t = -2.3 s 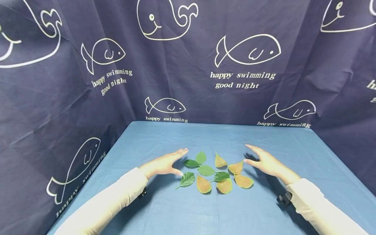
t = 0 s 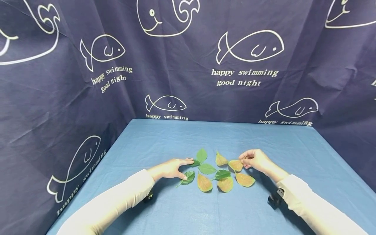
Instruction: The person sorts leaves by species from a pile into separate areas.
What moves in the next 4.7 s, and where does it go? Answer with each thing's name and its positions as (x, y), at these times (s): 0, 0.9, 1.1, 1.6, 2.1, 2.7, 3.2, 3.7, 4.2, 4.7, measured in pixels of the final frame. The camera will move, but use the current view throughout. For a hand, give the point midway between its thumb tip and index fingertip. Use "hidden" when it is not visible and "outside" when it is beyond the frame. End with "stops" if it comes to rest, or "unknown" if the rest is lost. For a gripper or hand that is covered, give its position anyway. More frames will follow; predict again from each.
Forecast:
yellow-brown leaf: (236, 165) (237, 159) (237, 157) (238, 152) (241, 142) (241, 137) (239, 135) stops
right hand: (244, 161) (245, 154) (245, 152) (247, 147) (250, 138) (250, 133) stops

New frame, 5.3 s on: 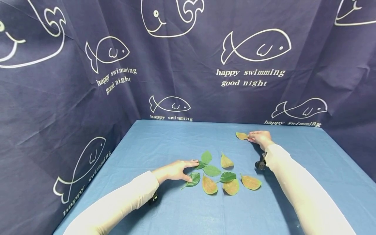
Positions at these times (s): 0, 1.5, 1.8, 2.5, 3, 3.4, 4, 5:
right hand: (253, 136) (259, 129) (258, 130) (251, 131) (247, 132) (246, 133) (245, 134) (235, 138)

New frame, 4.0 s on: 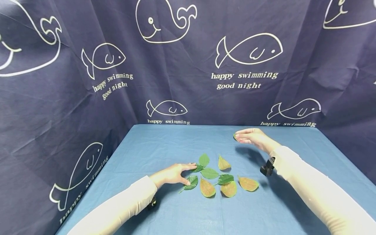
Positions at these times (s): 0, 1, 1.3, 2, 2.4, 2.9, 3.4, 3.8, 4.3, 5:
right hand: (240, 135) (231, 140) (230, 141) (227, 145) (225, 146) (224, 153) (223, 156) (223, 157) (225, 157) (225, 155)

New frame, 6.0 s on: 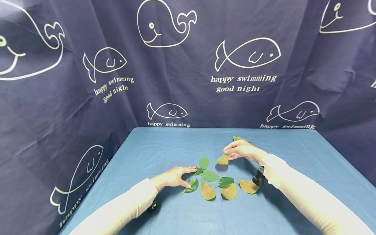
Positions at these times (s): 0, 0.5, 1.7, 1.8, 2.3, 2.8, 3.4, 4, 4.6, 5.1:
yellow-brown leaf: (223, 160) (223, 158) (226, 152) (226, 152) (227, 148) (230, 145) (236, 141) (240, 142) (245, 144) (245, 147)
right hand: (228, 152) (229, 151) (234, 145) (234, 145) (236, 142) (240, 138) (245, 135) (249, 136) (253, 139) (253, 141)

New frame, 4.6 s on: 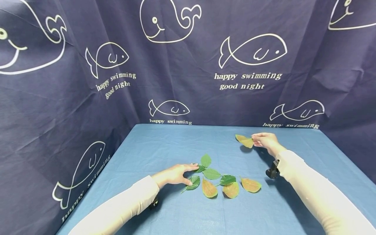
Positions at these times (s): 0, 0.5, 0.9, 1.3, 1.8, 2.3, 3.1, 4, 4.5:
right hand: (256, 138) (256, 139) (257, 140) (256, 140) (257, 141) (258, 140) (261, 141) (264, 143) (265, 148)

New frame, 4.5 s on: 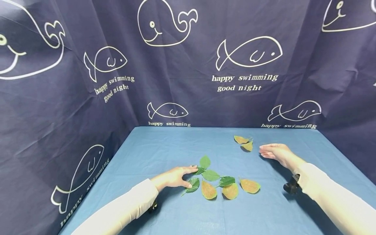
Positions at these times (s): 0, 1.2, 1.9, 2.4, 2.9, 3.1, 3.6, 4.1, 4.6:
yellow-brown leaf: (250, 187) (250, 187) (250, 187) (249, 186) (250, 187) (250, 188) (250, 189) (253, 178) (255, 171)
right hand: (263, 149) (253, 168) (253, 179) (253, 184) (253, 187) (253, 187) (253, 186) (255, 176) (258, 169)

